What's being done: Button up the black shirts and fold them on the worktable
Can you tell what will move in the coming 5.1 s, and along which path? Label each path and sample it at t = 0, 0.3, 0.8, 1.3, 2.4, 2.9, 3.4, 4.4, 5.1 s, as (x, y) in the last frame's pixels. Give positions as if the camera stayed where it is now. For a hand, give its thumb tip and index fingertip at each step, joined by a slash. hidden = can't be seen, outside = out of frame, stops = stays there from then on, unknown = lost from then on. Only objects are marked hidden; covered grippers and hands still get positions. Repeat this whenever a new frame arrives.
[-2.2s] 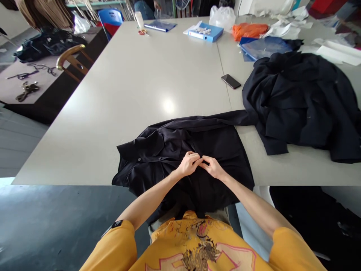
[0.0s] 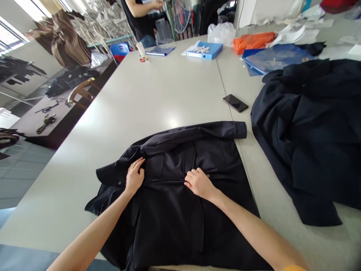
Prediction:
left hand: (141, 168)/(146, 159) (136, 173)/(140, 163) (136, 173)/(141, 163) (135, 174)/(140, 164) (137, 178)/(143, 168) (146, 198)/(151, 187) (193, 207)/(194, 205) (186, 214)/(190, 202) (184, 214)/(186, 207)
right hand: (185, 184)/(187, 182) (182, 184)/(180, 185) (182, 186)/(182, 189) (183, 185)/(180, 187) (186, 190)/(182, 194) (191, 221)/(185, 208) (202, 252)/(193, 234) (197, 231)/(191, 215) (197, 234)/(189, 220)

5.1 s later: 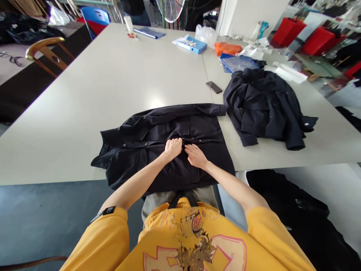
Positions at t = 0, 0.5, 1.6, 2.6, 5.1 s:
black button-up shirt: (166, 148) (165, 148) (165, 148) (166, 148) (175, 146)
left hand: (181, 145)/(181, 143) (180, 142)/(182, 136) (181, 144)/(184, 142) (188, 130)/(191, 129) (197, 135)/(198, 125)
right hand: (189, 156)/(183, 150) (187, 153)/(183, 146) (188, 153)/(184, 146) (184, 151)/(184, 144) (181, 128)/(183, 116)

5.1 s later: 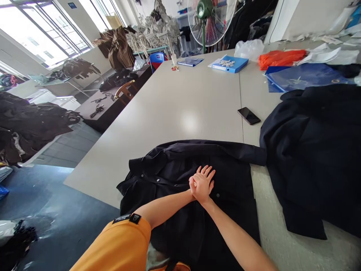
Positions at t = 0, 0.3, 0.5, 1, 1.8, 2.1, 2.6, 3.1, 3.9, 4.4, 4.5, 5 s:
black button-up shirt: (189, 192) (189, 192) (189, 192) (189, 192) (169, 185) (168, 184) (170, 185) (173, 186) (174, 191) (176, 191) (177, 193) (180, 194)
left hand: (213, 183)/(216, 170) (211, 180)/(214, 172) (209, 178)/(213, 174) (187, 170)/(192, 171) (181, 185)/(186, 179) (190, 193)/(193, 192) (191, 190)/(195, 192) (192, 194)/(195, 192) (189, 202)/(198, 197) (189, 207)/(195, 196) stops
right hand: (191, 175)/(194, 161) (208, 177)/(203, 173) (225, 189)/(220, 185) (206, 179)/(200, 177) (192, 172)/(194, 172) (200, 187)/(195, 186) (195, 213)/(189, 203) (195, 212)/(193, 199) (195, 213)/(193, 200) (191, 209)/(195, 195) (193, 210)/(195, 195) (194, 210)/(193, 195)

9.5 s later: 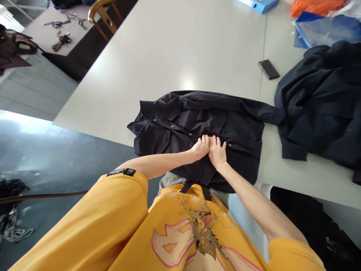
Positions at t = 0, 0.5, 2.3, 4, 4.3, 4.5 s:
left hand: (209, 144)/(212, 137) (207, 146)/(211, 139) (224, 130)/(229, 131) unknown

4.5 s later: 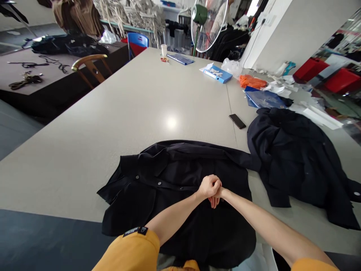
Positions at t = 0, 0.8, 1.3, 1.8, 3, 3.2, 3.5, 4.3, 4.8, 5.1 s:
black button-up shirt: (181, 196) (176, 189) (175, 190) (176, 193) (191, 231) stops
left hand: (219, 182)/(222, 187) (194, 189)/(198, 188) (193, 193)/(195, 192) (199, 199)/(202, 199) (156, 267)/(187, 221) (154, 264)/(187, 223) outside/(198, 237) outside outside outside

